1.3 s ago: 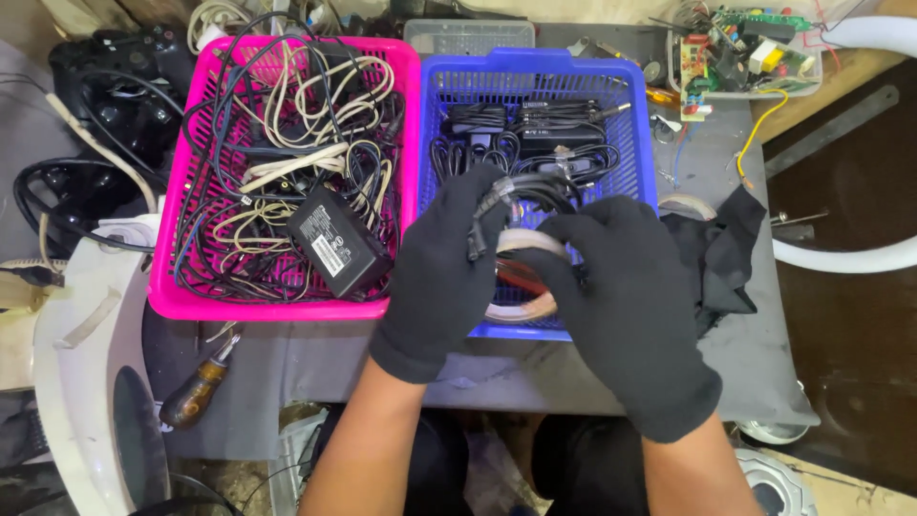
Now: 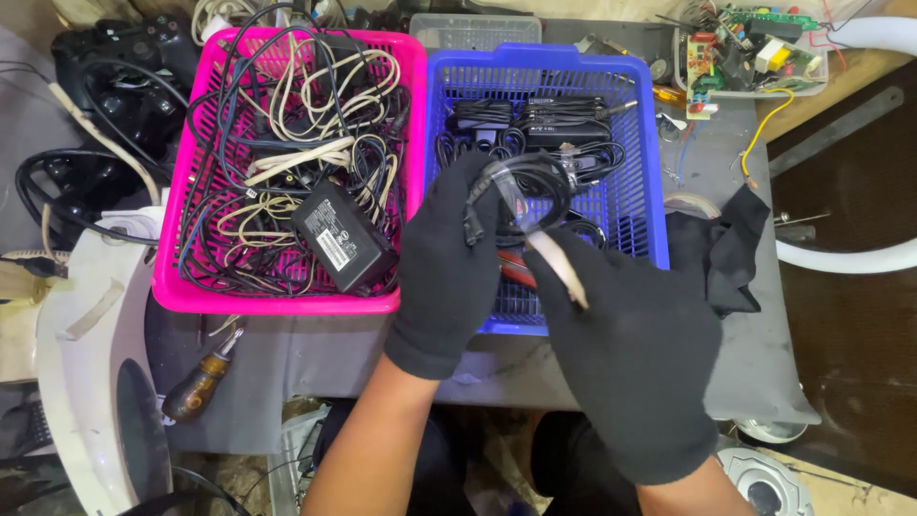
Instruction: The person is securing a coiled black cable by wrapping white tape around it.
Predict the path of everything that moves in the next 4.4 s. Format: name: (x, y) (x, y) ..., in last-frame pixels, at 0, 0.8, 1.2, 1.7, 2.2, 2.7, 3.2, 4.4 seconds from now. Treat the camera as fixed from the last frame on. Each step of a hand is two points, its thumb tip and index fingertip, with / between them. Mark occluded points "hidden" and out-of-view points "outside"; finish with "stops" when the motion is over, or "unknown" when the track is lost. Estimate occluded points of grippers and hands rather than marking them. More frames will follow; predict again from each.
coiled black power cable: (520, 193) (511, 189) (510, 188) (501, 182) (495, 180) (505, 179) (519, 196) (524, 202)
roll of whitish clear tape: (556, 268) (560, 287) (559, 291) (515, 292) (511, 282) (520, 277) (523, 277) (531, 275)
red utility knife: (519, 272) (519, 272) (519, 272) (579, 228) (590, 257) (578, 261) (573, 263) (605, 255)
left hand: (488, 194)/(484, 158) (475, 188)/(470, 150) (475, 189)/(469, 148) (460, 169)/(447, 140) (451, 186)/(446, 142) (472, 192)/(470, 143) (487, 246)/(501, 159) (488, 218)/(503, 157)
right hand: (539, 257)/(541, 229) (575, 279)/(561, 269) (554, 276)/(518, 226) (565, 242)/(574, 222) (579, 264)/(565, 227) (587, 286)/(554, 230) (567, 280)/(554, 231) (590, 260)/(586, 239)

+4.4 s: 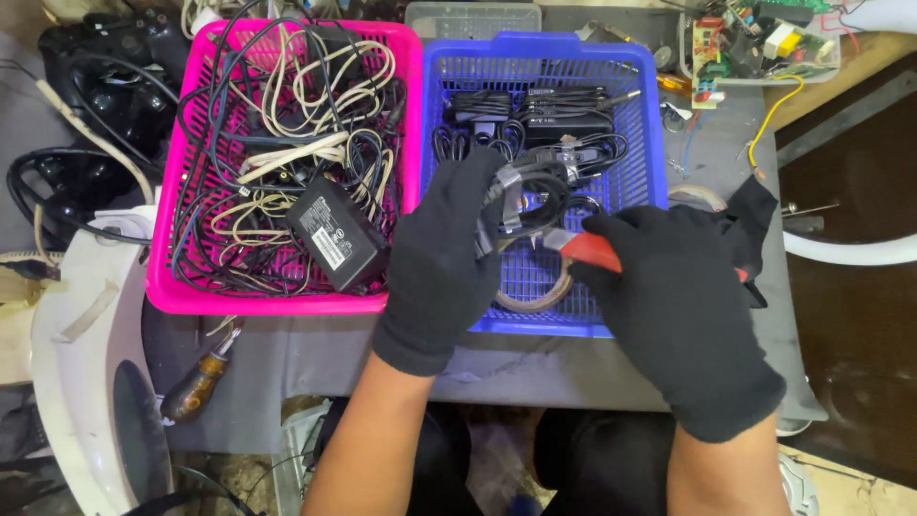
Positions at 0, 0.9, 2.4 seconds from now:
coiled black power cable: (521, 201) (517, 197) (542, 200)
red utility knife: (605, 255) (688, 318) (678, 314)
left hand: (485, 217)/(499, 155) (483, 212)/(488, 157) (518, 228)/(536, 176)
right hand: (589, 259)/(586, 237) (550, 233)/(561, 268) (555, 219)/(560, 265)

